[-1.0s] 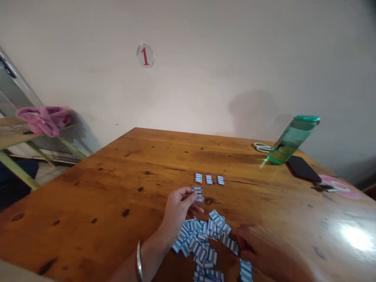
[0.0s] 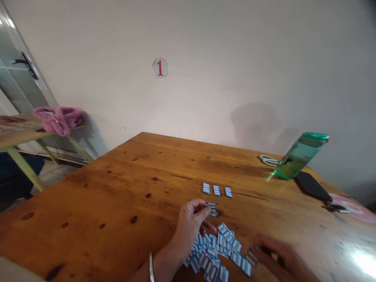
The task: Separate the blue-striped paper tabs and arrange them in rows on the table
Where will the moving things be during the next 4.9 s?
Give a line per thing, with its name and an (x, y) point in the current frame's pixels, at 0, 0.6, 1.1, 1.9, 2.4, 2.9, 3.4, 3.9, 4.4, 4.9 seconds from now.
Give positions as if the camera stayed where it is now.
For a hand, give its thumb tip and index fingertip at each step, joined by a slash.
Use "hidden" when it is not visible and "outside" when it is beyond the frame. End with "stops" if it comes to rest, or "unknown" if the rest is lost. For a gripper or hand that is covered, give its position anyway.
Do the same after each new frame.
small stack of blue-striped paper tabs: (211, 208) (215, 213) (217, 213) (217, 213) (218, 213) (222, 214) (220, 214) (218, 210) stops
left hand: (214, 208)/(210, 212) (219, 209)/(215, 218) (222, 212)/(216, 220) (220, 212)/(220, 222) (221, 213)/(216, 220) (220, 212)/(218, 223) (222, 211)/(220, 222) (219, 207)/(215, 219) (221, 210)/(218, 219) (219, 209)/(215, 218)
right hand: (249, 236)/(252, 253) (219, 212)/(222, 223) (219, 213)/(222, 220) (219, 212)/(226, 224) (219, 211)/(221, 220) (224, 212)/(225, 218) (221, 211)/(223, 218) (222, 207)/(224, 215) stops

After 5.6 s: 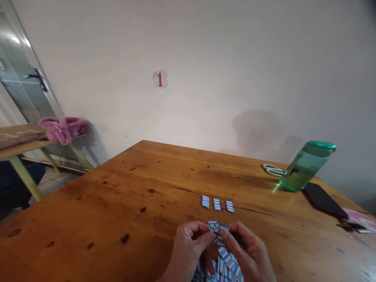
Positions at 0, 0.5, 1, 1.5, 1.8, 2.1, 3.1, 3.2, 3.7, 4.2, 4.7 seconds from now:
small stack of blue-striped paper tabs: (217, 230) (216, 228) (217, 230) (219, 231) (215, 230) (213, 226) (234, 219) (222, 225) (216, 234) stops
left hand: (218, 230)/(217, 240) (219, 231)/(217, 239) (219, 232)/(219, 245) (223, 235)/(223, 249) (224, 235)/(222, 247) (222, 234)/(220, 244) (234, 278)/(234, 265) (214, 238)/(218, 239) (203, 264)/(206, 224) (205, 271)/(208, 228) (208, 279)/(210, 231)
right hand: (221, 229)/(223, 238) (221, 230)/(221, 238) (221, 230)/(221, 239) (218, 231)/(219, 237) (216, 233)/(217, 239) (217, 232)/(218, 235) (233, 219)/(234, 225) (224, 225)/(224, 232) (222, 237)/(216, 241) (222, 238)/(216, 242) (221, 234)/(216, 242)

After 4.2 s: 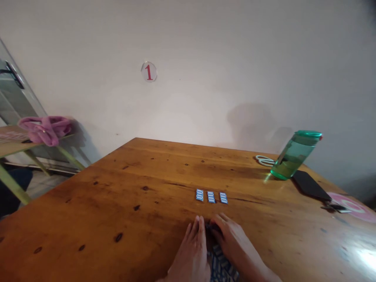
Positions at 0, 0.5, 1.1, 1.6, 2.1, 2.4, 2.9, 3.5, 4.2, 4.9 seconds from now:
small stack of blue-striped paper tabs: (209, 226) (209, 225) (211, 220) (212, 215) (211, 220) (212, 220) (213, 219) (214, 219) (211, 220) (211, 219)
left hand: (199, 261)/(202, 221) (202, 268)/(204, 223) (201, 235)/(200, 207) (214, 224)/(213, 220) (211, 221)/(210, 223) (211, 220)/(211, 223) (210, 217)/(211, 221) (209, 220)/(212, 220) (213, 223)/(209, 229) (212, 219)/(210, 224)
right hand: (216, 229)/(210, 233) (214, 226)/(210, 233) (212, 220)/(213, 228) (211, 219)/(212, 223) (210, 221)/(214, 229) (210, 220)/(211, 228) (215, 218)/(211, 220) (216, 218)/(217, 223) (213, 220)/(216, 225) (217, 218)/(218, 221)

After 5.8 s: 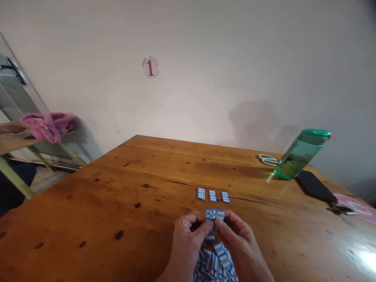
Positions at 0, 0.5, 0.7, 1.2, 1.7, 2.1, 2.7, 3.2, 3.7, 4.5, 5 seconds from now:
left hand: (216, 222)/(212, 226) (216, 222)/(214, 227) (215, 222)/(215, 226) (217, 222)/(216, 227) (212, 219)/(209, 220) (220, 222)/(221, 222) (216, 221)/(217, 221) (214, 221)/(215, 219) (215, 223)/(217, 221) (214, 221)/(216, 223) (216, 222)/(214, 224)
right hand: (215, 219)/(213, 218) (214, 219)/(212, 219) (214, 221)/(214, 220) (217, 219)/(218, 223) (216, 220)/(218, 228) (221, 217)/(223, 224) (218, 218)/(221, 228) (218, 220)/(221, 230) (216, 220)/(220, 229) (216, 220)/(219, 225) (212, 221)/(215, 228)

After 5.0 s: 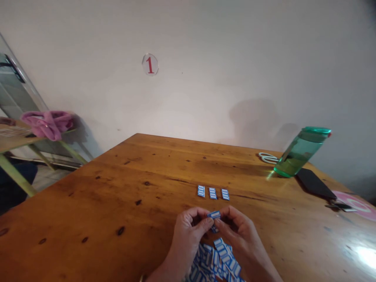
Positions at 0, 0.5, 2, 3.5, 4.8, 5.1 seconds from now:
small stack of blue-striped paper tabs: (214, 218) (213, 219) (214, 223) (216, 224) stops
left hand: (216, 218)/(214, 221) (212, 216)/(212, 218) (208, 249)/(206, 216) (210, 260)/(208, 219) (210, 241)/(206, 210) (215, 230)/(216, 225)
right hand: (212, 217)/(215, 224) (212, 218)/(215, 225) (220, 225)/(216, 230) (220, 224)/(217, 230) (221, 223)/(219, 230) (216, 225)/(219, 233)

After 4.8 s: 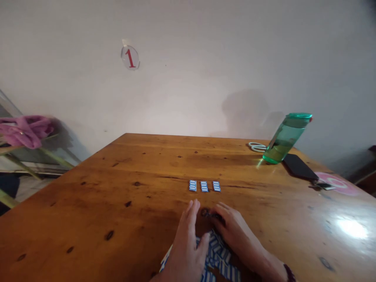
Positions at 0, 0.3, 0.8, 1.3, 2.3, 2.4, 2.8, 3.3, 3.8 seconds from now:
small stack of blue-striped paper tabs: (211, 216) (208, 215) (205, 220) (203, 219) (187, 198) (187, 198) (187, 196) stops
left hand: (202, 234)/(197, 204) (205, 223)/(205, 218) (200, 216)/(202, 221) (195, 213)/(199, 215) (176, 206)/(183, 197) (177, 211)/(185, 198) (180, 214)/(187, 199) (182, 212)/(187, 202) (179, 209)/(187, 200)
right hand: (212, 215)/(210, 222) (205, 218)/(210, 225) (208, 219)/(209, 224) (207, 217)/(210, 226) (189, 194)/(192, 191) (190, 193)/(192, 191) (190, 193)/(192, 190) (190, 194)/(192, 191) (198, 198)/(187, 196)

